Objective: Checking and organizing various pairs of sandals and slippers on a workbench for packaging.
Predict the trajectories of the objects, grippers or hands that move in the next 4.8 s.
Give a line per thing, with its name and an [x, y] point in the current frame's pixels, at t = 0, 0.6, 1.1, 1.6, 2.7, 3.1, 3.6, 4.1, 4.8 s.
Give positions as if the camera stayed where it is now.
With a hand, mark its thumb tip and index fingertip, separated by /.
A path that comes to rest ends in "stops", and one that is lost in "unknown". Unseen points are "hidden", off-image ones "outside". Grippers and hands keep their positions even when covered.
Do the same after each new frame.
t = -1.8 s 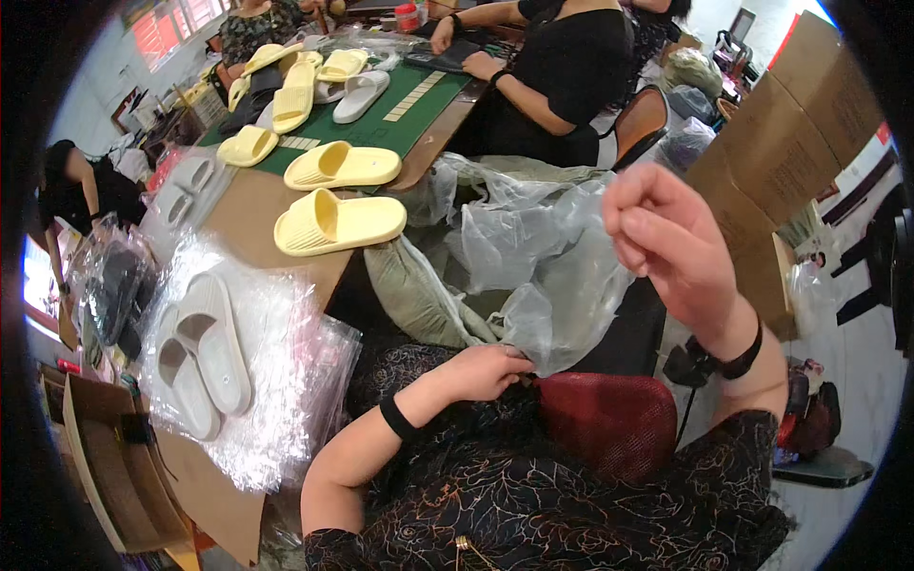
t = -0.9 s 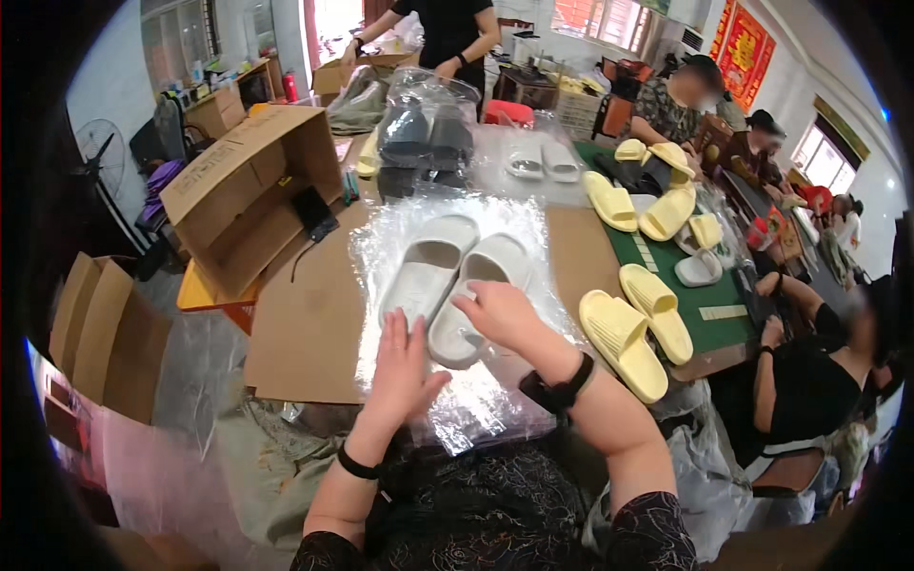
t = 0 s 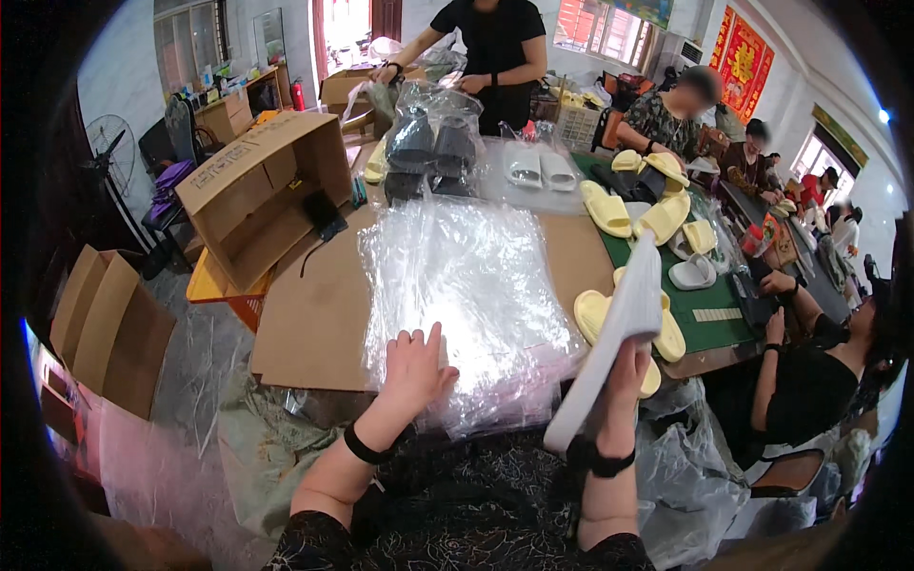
pair of light gray slippers: [611, 340] [600, 396] [507, 425] [515, 372] [495, 318] [504, 319] [505, 320] [510, 313] [494, 309]
clear plastic bag: hidden [467, 303] [469, 295] [473, 295] [490, 325] [490, 323] [492, 323] [495, 324] [484, 312]
left hand: [454, 374]/[434, 333] [458, 353]/[455, 339] [464, 330]/[469, 319] [481, 364]/[495, 358] [511, 422]/[506, 397] [542, 416]/[546, 438] [544, 425]/[552, 438] [476, 397]/[485, 373] [449, 354]/[433, 317]
right hand: [625, 331]/[618, 318] [621, 397]/[622, 379] [516, 432]/[528, 427] [515, 375]/[532, 386] [531, 304]/[524, 297] [539, 301]/[537, 291] [522, 316]/[519, 313] [507, 337]/[500, 322] [483, 304]/[512, 314]

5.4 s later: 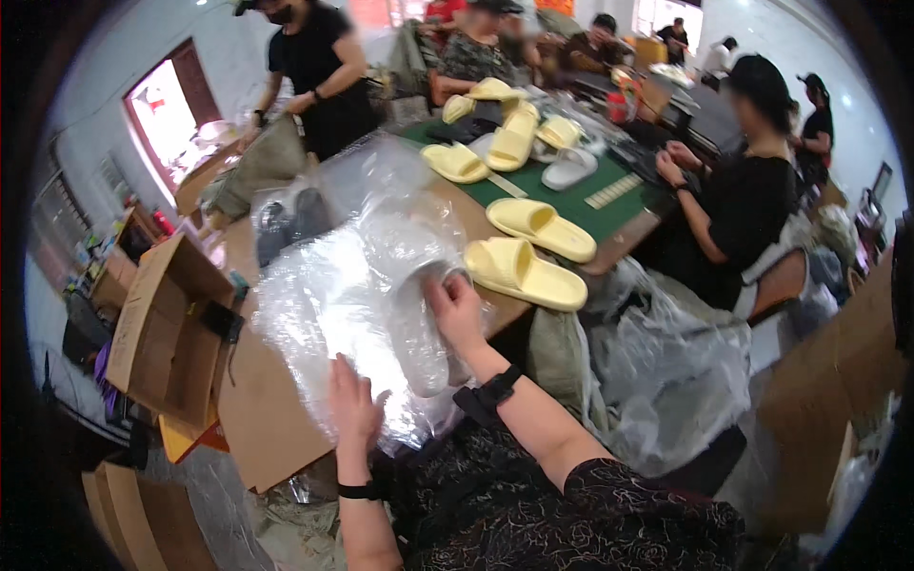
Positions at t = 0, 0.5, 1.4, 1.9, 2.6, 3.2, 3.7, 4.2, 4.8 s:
pair of light gray slippers: [421, 293] [613, 346] hidden hidden hidden hidden hidden hidden hidden
pair of yellow slippers: [531, 253] [531, 253] [525, 240] [495, 265] [528, 284] [493, 352] [466, 413] [463, 401] [453, 369]
clear plastic bag: [411, 285] [617, 346] hidden hidden hidden hidden hidden hidden hidden
clear plastic bag: hidden hidden hidden hidden [374, 332] [364, 339] [365, 323] [364, 330] [355, 339]
left hand: [374, 383]/[343, 357] [361, 385]/[328, 363] [391, 381]/[351, 358] [394, 379]/[354, 357] [382, 382]/[372, 366] [388, 384]/[384, 376] [375, 368]/[377, 361] [388, 375]/[390, 365] [387, 378]/[387, 367]
right hand: [439, 283]/[442, 295] [593, 357]/[601, 348] [534, 252]/[536, 228] [499, 255]/[510, 252] [540, 278]/[533, 265] [511, 345]/[501, 323] [498, 418]/[483, 403] [489, 391]/[488, 379] [463, 372]/[468, 361]

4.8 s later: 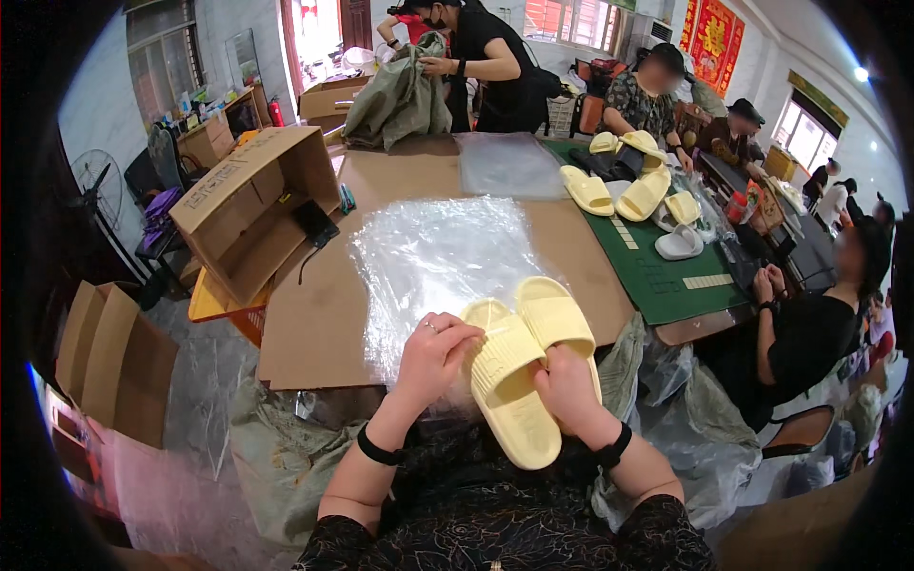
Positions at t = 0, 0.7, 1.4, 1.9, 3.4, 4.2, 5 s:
pair of yellow slippers: [531, 364] [480, 301] [469, 290] [469, 290] [463, 295] [487, 296] [674, 398]
clear plastic bag: [457, 297] [472, 304] [465, 302] [465, 302] [460, 299] [483, 306] [671, 394]
left hand: [473, 344]/[478, 335] [492, 384]/[502, 380] [440, 315]/[424, 281] [445, 334]/[428, 295] [428, 338]/[417, 302] [425, 327]/[404, 296] [425, 331]/[401, 299]
right hand: [533, 372]/[542, 365] [480, 300]/[488, 305] [477, 395]/[472, 373] [484, 355]/[494, 312] [449, 295]/[468, 290] [495, 297]/[499, 301] [672, 414]/[669, 403]

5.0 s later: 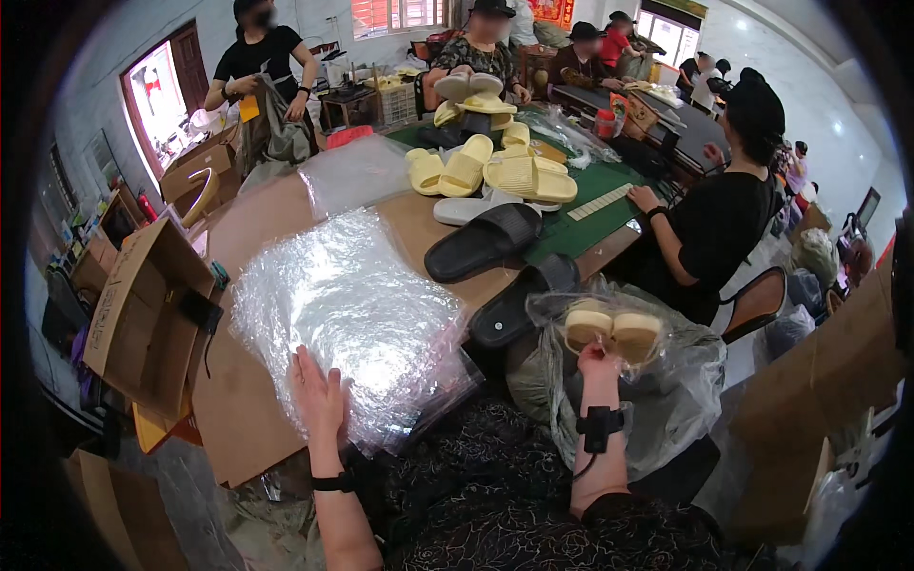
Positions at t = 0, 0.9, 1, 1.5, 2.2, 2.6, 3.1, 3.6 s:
pair of black slippers: [503, 268] [507, 258] [511, 257] [526, 282] [528, 334] [488, 341] [430, 418] [403, 392]
left hand: [335, 370]/[301, 349] [341, 375]/[307, 349] [341, 375]/[308, 349] [351, 373]/[317, 348] [390, 395]/[369, 364] [366, 369]/[365, 360] [352, 358]/[353, 348] [393, 378]/[396, 365]
right hand: [617, 344]/[609, 334] [498, 248]/[522, 260] [503, 245]/[518, 261] [538, 278]/[543, 287] [574, 323]/[571, 311] [534, 335]/[531, 310] [468, 405]/[488, 391] [424, 391]/[447, 382]

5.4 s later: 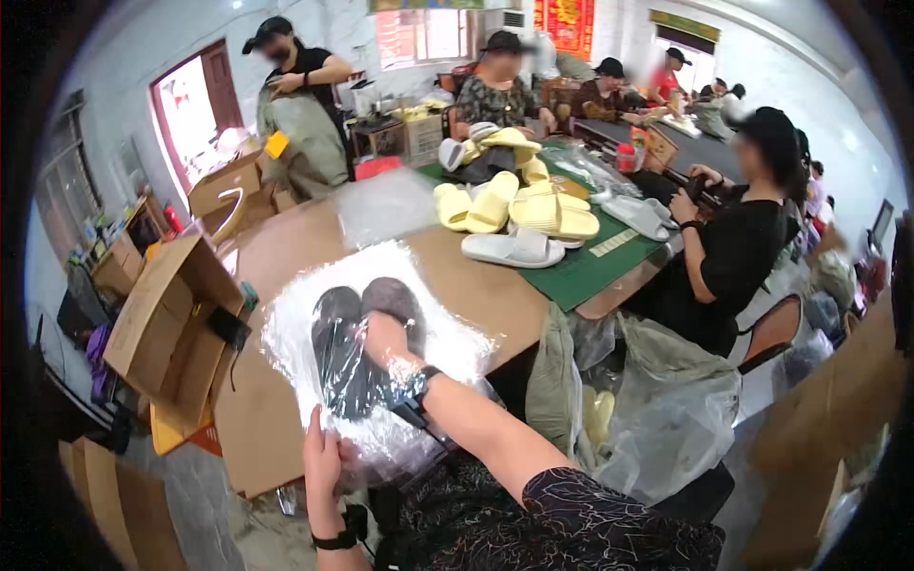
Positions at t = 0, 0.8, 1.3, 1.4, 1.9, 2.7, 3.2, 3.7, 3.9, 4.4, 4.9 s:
left hand: [334, 430]/[320, 402] [339, 385]/[329, 358] [330, 387]/[334, 376] [328, 388]/[333, 378] [324, 388]/[329, 378] [335, 388]/[338, 377] stops
right hand: [353, 325]/[369, 319] [420, 339]/[414, 309] [419, 355]/[413, 334] [419, 354]/[414, 336] [418, 353]/[412, 337] [427, 351]/[422, 336] [428, 352]/[422, 337] [430, 351]/[423, 336] [430, 351]/[424, 335] [433, 350]/[427, 334] [427, 350]/[420, 337]

